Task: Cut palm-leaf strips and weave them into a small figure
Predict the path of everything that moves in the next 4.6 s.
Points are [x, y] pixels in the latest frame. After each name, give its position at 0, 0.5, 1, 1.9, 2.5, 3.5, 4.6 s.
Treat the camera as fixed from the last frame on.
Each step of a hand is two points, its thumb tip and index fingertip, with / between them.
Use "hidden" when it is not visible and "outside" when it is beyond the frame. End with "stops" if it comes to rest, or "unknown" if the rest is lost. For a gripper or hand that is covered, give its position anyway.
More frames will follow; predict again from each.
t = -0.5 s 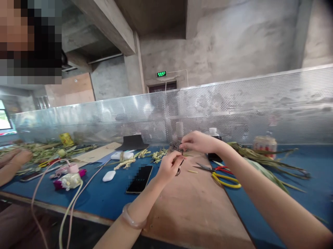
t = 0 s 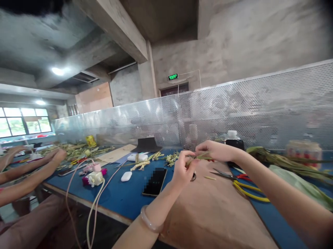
left hand: [197, 160]/[195, 157] [195, 158]/[194, 157] [195, 157]/[194, 157] [194, 156]/[195, 157] [192, 154]/[193, 157] [195, 160]/[197, 160] [198, 158]/[198, 156]
right hand: [196, 158]/[205, 160] [197, 159]/[202, 165] [273, 153]/[246, 149] [198, 159]/[192, 158] [196, 157]/[195, 162] [202, 161]/[201, 161] [199, 157]/[199, 162]

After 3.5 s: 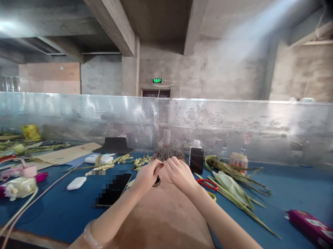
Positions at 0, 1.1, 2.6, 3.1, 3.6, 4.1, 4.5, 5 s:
pale green palm-leaf strip figure: [162, 164] [165, 164] [155, 171] [155, 170] [156, 172] [158, 181] [154, 180] [154, 174]
short black cord: hidden hidden [164, 165] [165, 163] [167, 167] [171, 172] [167, 167] hidden
left hand: [161, 167]/[163, 167] [164, 165]/[164, 163] [161, 162]/[162, 163] [161, 161]/[163, 162] [164, 164]/[167, 169] [170, 175]/[171, 177] [168, 172]/[170, 173] [163, 162]/[165, 166]
right hand: [167, 169]/[167, 169] [165, 165]/[165, 169] [168, 164]/[166, 167] [164, 167]/[166, 166] [173, 162]/[169, 164] [171, 167]/[170, 169] [167, 163]/[166, 166] [169, 154]/[166, 155]

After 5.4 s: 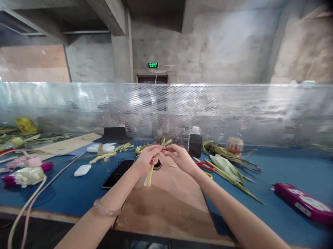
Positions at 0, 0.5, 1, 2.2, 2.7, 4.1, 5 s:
pale green palm-leaf strip figure: [155, 157] [155, 157] [155, 157] [171, 162] [171, 159] [162, 156] [163, 154]
short black cord: hidden hidden hidden [175, 159] [173, 156] [168, 152] [167, 152]
left hand: [162, 148]/[164, 151] [160, 148]/[160, 150] [158, 146]/[159, 149] [173, 165]/[173, 164] [171, 160]/[171, 158] [169, 156]/[167, 155] [169, 156]/[165, 151]
right hand: [166, 152]/[164, 151] [168, 150]/[167, 154] [166, 150]/[167, 156] [171, 157]/[168, 159] [174, 155]/[170, 156] [172, 152]/[171, 154] [170, 154]/[169, 154]

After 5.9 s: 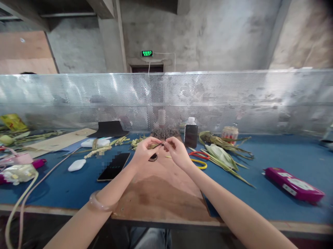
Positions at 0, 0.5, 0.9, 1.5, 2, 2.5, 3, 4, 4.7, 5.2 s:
pale green palm-leaf strip figure: [157, 145] [158, 146] [158, 145] [162, 149] [165, 148] [165, 148] [164, 147] [164, 149] [164, 149] [165, 159]
left hand: [161, 146]/[160, 144] [161, 146]/[161, 144] [160, 146]/[162, 145] [160, 147]/[163, 146] [160, 147]/[162, 146] [161, 144]/[159, 145] [162, 145]/[160, 145] [162, 146]/[161, 147] [162, 148]/[164, 148] [166, 156]/[166, 156]
right hand: [165, 143]/[165, 145] [164, 144]/[164, 146] [164, 143]/[165, 147] [165, 144]/[165, 147] [165, 145]/[164, 148] [164, 145]/[162, 147] [166, 147]/[163, 146] [164, 147]/[161, 147] [164, 147]/[161, 146] [165, 151]/[166, 153]

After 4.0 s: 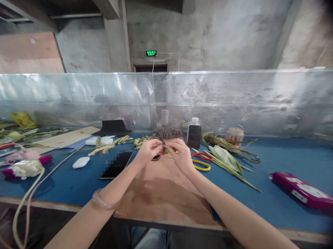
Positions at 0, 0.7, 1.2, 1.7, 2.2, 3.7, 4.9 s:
pale green palm-leaf strip figure: [166, 149] [167, 149] [168, 159] [179, 172] [180, 169] [177, 172] [177, 174]
short black cord: [163, 143] [165, 145] [165, 149] [178, 160] [180, 159] [177, 164] [178, 163]
left hand: [165, 146]/[164, 146] [165, 148]/[167, 148] [169, 156]/[169, 156] [180, 166]/[181, 171] [180, 164]/[182, 168] [177, 168]/[177, 172] [179, 167]/[177, 173]
right hand: [167, 147]/[164, 147] [167, 147]/[163, 146] [168, 151]/[168, 153] [181, 164]/[175, 162] [183, 160]/[182, 163] [181, 164]/[178, 166] [182, 165]/[182, 170]

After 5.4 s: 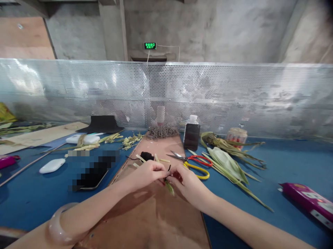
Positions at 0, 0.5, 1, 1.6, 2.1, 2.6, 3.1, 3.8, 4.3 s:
left hand: [169, 175]/[167, 182] [171, 175]/[164, 181] [171, 174]/[162, 182] [171, 173]/[165, 183] [170, 177]/[171, 172] [169, 176]/[178, 163] [169, 174]/[174, 169] [169, 173]/[170, 173] [169, 175]/[170, 174]
right hand: [169, 176]/[170, 178] [172, 179]/[168, 182] [174, 178]/[173, 184] [175, 179]/[175, 184] [177, 178]/[178, 185] [178, 174]/[178, 183] [178, 173]/[176, 178] stops

